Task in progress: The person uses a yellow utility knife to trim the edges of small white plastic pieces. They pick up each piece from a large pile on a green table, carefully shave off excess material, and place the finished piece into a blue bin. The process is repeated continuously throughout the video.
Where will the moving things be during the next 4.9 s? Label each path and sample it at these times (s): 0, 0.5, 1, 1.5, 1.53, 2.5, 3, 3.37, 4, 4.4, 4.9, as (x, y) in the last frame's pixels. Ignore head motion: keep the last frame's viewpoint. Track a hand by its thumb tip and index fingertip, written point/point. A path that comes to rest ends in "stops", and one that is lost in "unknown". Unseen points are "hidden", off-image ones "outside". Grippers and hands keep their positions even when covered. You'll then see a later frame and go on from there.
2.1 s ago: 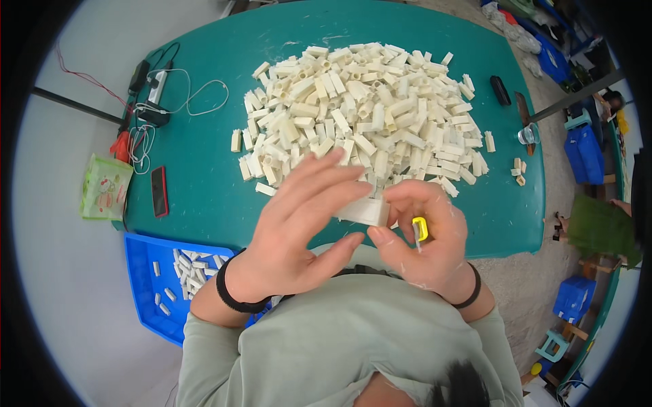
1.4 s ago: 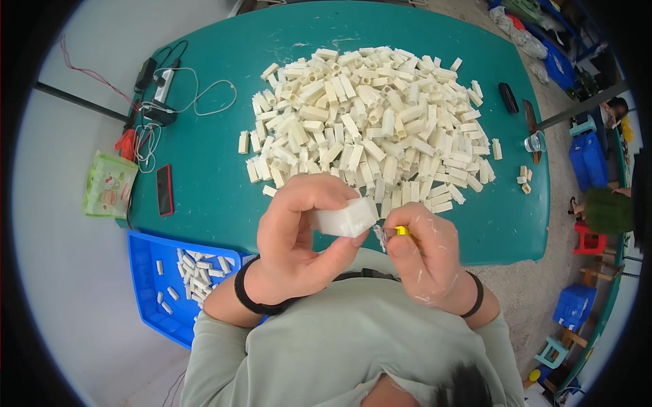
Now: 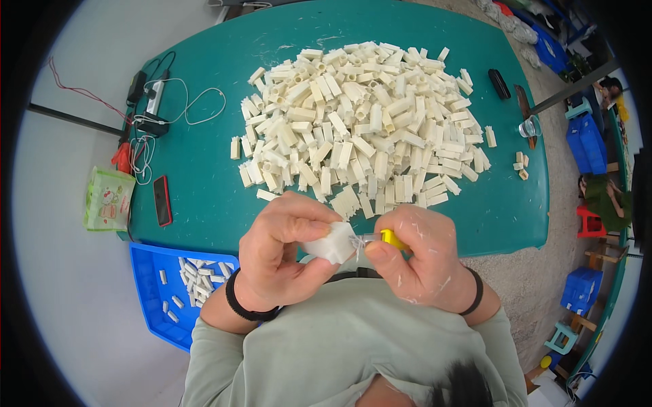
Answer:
yellow utility knife: (388, 238) (403, 217) (387, 239) (387, 236) (387, 237) (390, 223) (404, 235) (395, 237) (384, 204) (406, 201) (355, 244)
white plastic piece: (331, 242) (329, 228) (323, 232) (330, 248) (330, 248) (311, 220) (346, 244) (339, 257) hidden hidden hidden
white plastic piece: (267, 195) (267, 195) (267, 195) (267, 195) (267, 195) (267, 195) (267, 195) (267, 195) (267, 195) (271, 198) (269, 240)
left hand: (344, 253)/(326, 234) (350, 261)/(336, 203) (343, 256)/(322, 209) (339, 271)/(328, 229) (339, 273)/(329, 230) (321, 239)/(306, 201) (339, 258)/(344, 201) (330, 266)/(333, 210) (226, 229)/(215, 212) (277, 205)/(274, 188) (292, 243)/(285, 209)
right hand: (364, 243)/(384, 234) (381, 226)/(391, 223) (365, 252)/(382, 241) (360, 251)/(386, 238) (360, 249)/(387, 237) (364, 236)/(375, 226) (362, 239)/(374, 228) (354, 246)/(368, 231) (356, 208)/(363, 206) (375, 205)/(383, 203) (316, 253)/(331, 232)

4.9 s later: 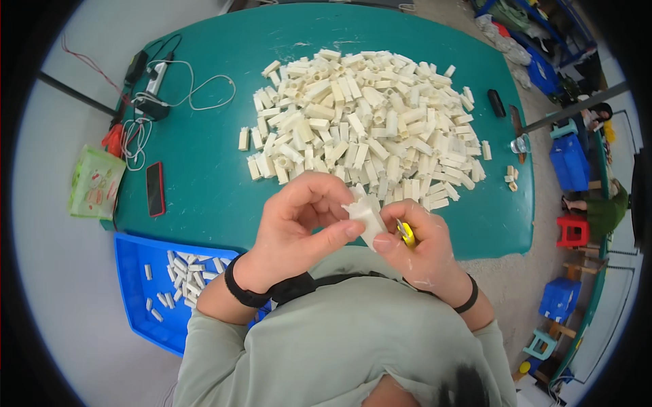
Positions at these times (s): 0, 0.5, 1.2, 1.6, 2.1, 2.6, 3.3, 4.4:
yellow utility knife: (405, 233) (385, 249) (387, 220) (415, 225) (378, 283) (374, 261) (403, 233) (354, 244)
white plastic piece: (367, 219) (335, 250) hidden (559, 377) (365, 275) (349, 219) (330, 228) (281, 234)
left hand: (353, 230)/(351, 195) (311, 257)/(321, 229) (304, 223)/(299, 209) (333, 234)/(345, 223) (322, 278)/(328, 266) (325, 261)/(326, 249) (306, 258)/(299, 229) (308, 243)/(277, 215)
right hand: (369, 241)/(379, 222) (356, 257)/(346, 257) (347, 221)/(353, 188) (386, 219)/(387, 193) (353, 294)/(370, 278) (344, 271)/(364, 255) (359, 236)/(369, 210) (330, 252)/(347, 246)

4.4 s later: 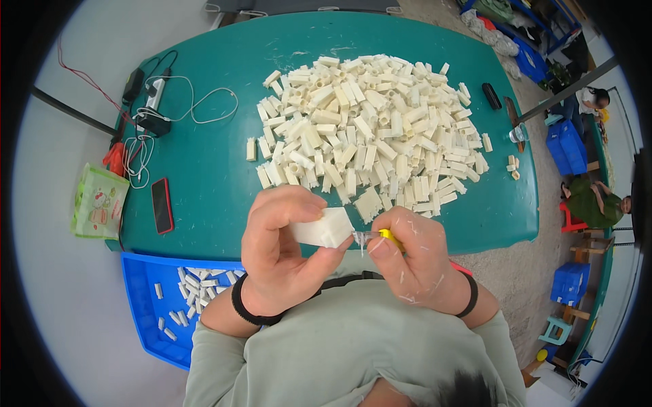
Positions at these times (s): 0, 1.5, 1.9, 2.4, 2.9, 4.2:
yellow utility knife: (385, 235) (379, 239) (380, 230) (385, 220) (377, 230) (398, 192)
left hand: (340, 240)/(313, 210) (342, 245)/(326, 211) (342, 255)/(329, 222) (330, 254)/(334, 209) (336, 237)/(326, 226) (305, 181)/(296, 166)
right hand: (365, 245)/(378, 239) (356, 252)/(375, 239) (357, 242)/(380, 229) (369, 227)/(380, 231) (358, 235)/(375, 240) (377, 197)/(387, 195)

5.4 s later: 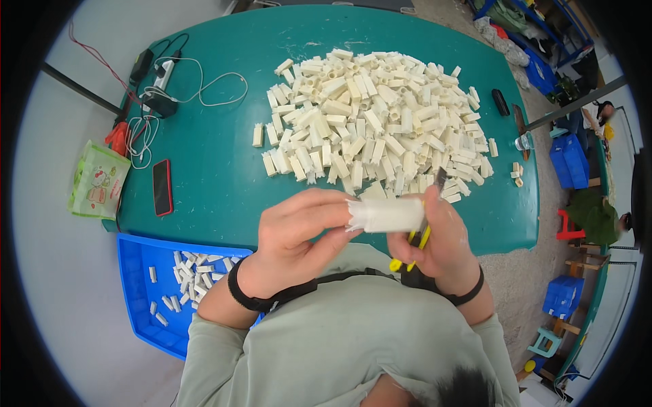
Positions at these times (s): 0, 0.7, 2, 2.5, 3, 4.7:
yellow utility knife: (422, 229) (403, 236) (397, 236) (402, 233) (423, 224) (400, 236)
white plastic piece: (386, 215) (387, 184) (376, 184) (378, 190) (366, 208) (345, 230)
left hand: (350, 225)/(357, 206) (351, 229)/(357, 209) (350, 235)/(355, 218) (349, 239)/(350, 221) (345, 224)/(350, 188) (364, 242)/(342, 214)
right hand: (427, 195)/(394, 224) (384, 245)/(393, 230) (370, 245)/(392, 237) (377, 240)/(395, 228) (381, 226)/(394, 197) (376, 244)/(398, 240)

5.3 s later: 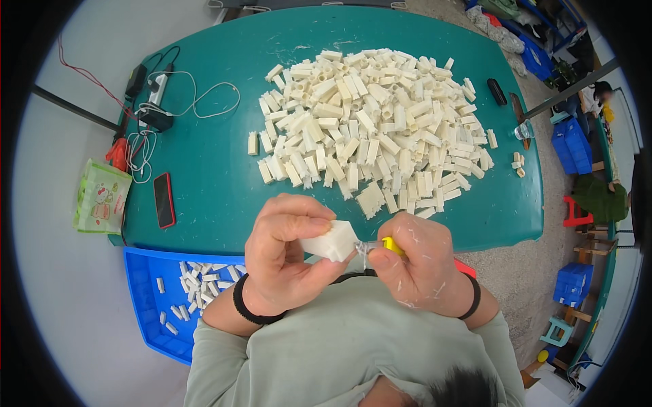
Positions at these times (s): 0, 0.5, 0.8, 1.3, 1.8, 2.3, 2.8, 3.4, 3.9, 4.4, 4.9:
yellow utility knife: (388, 243) (394, 212) (392, 217) (376, 234) (378, 223) (378, 216) (370, 218) (366, 201) (381, 190) (382, 203) (383, 218)
white plastic piece: (330, 241) (364, 284) (331, 220) (315, 225) (322, 234) (315, 221) (324, 223) hidden hidden hidden hidden
white plastic piece: hidden hidden hidden hidden hidden hidden hidden hidden (298, 164) (304, 173) (335, 210)
left hand: (350, 251)/(324, 226) (366, 282)/(360, 263) (347, 253)/(336, 208) (332, 239)/(321, 202) (335, 250)/(321, 216) (321, 247)/(324, 203) (323, 228)/(319, 212) (210, 235)/(202, 223) (303, 171)/(291, 156) (306, 177)/(300, 162) (329, 226)/(327, 183)
right hand: (362, 254)/(389, 249) (368, 225)/(392, 222) (373, 227)/(387, 227) (352, 249)/(374, 236) (352, 237)/(378, 224) (360, 225)/(376, 226) (349, 222)/(372, 227) (361, 193)/(373, 204) (380, 185)/(389, 198) (375, 196)/(383, 206) (348, 228)/(354, 208)

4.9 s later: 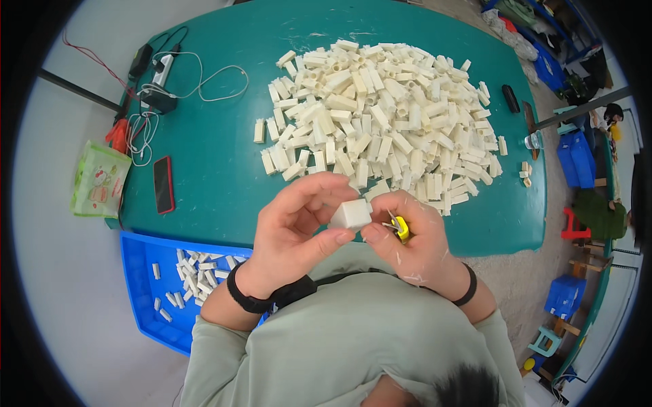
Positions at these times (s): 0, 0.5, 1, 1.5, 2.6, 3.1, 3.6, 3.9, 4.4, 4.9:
yellow utility knife: (400, 227) (396, 234) (393, 232) (402, 217) (399, 223) (392, 234) (394, 235) (409, 228) (397, 245) (397, 245)
white plastic piece: (351, 215) (344, 218) (345, 227) (344, 221) (337, 224) (336, 223) (341, 230) (340, 236) (342, 236) (343, 242)
left hand: (345, 232)/(347, 186) (356, 241)/(350, 197) (358, 250)/(350, 214) (342, 246)/(353, 196) (343, 250)/(341, 193) (351, 239)/(329, 209) (357, 246)/(342, 221) (362, 255)/(338, 221) (357, 251)/(339, 218) (359, 256)/(343, 224)
right hand: (363, 234)/(370, 213) (370, 249)/(384, 231) (368, 241)/(394, 231) (383, 223)/(396, 228) (379, 230)/(393, 234) (369, 241)/(390, 240) (369, 240)/(394, 241) (379, 239)/(402, 236) (370, 256)/(400, 248) (369, 256)/(401, 246)

